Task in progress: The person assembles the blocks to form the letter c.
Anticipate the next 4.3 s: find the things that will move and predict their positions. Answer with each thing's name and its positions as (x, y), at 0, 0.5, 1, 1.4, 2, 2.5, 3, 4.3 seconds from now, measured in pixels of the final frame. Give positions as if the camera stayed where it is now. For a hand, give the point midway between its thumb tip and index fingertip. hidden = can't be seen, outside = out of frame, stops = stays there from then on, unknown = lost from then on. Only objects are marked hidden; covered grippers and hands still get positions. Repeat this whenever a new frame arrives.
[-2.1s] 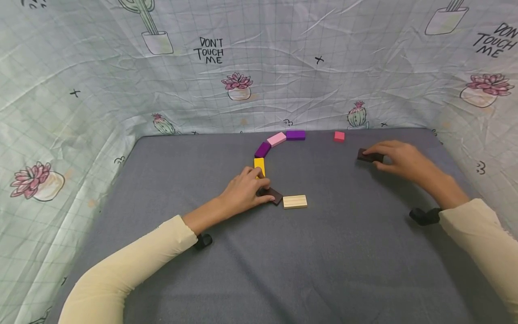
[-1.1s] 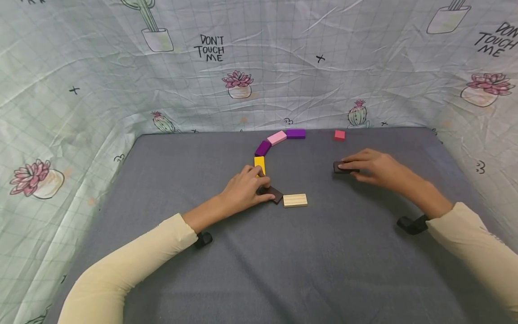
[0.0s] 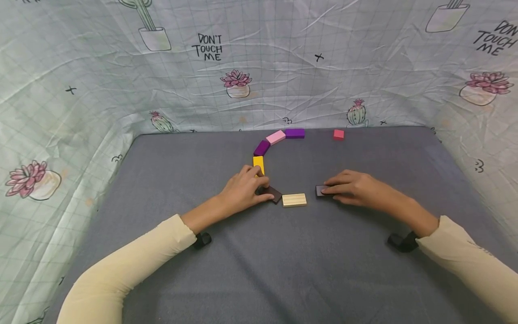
dark brown rectangular block: (327, 191) (320, 197) (317, 197) (316, 198) (316, 197) (316, 197) hidden (316, 198)
right hand: (329, 196) (322, 203) stops

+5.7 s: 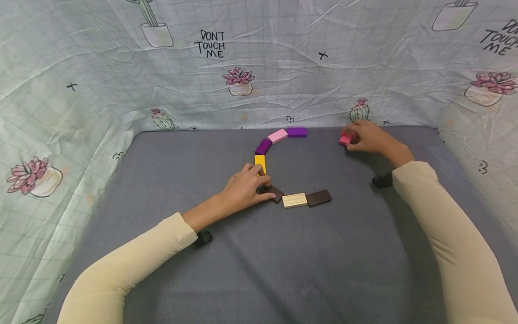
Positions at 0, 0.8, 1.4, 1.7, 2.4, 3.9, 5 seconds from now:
small red square block: (346, 140) (344, 152) (342, 159) (341, 162) (337, 180) (334, 190) (334, 189)
right hand: (345, 141) (346, 154) (343, 161) (341, 164) (338, 182) (331, 196) (343, 186)

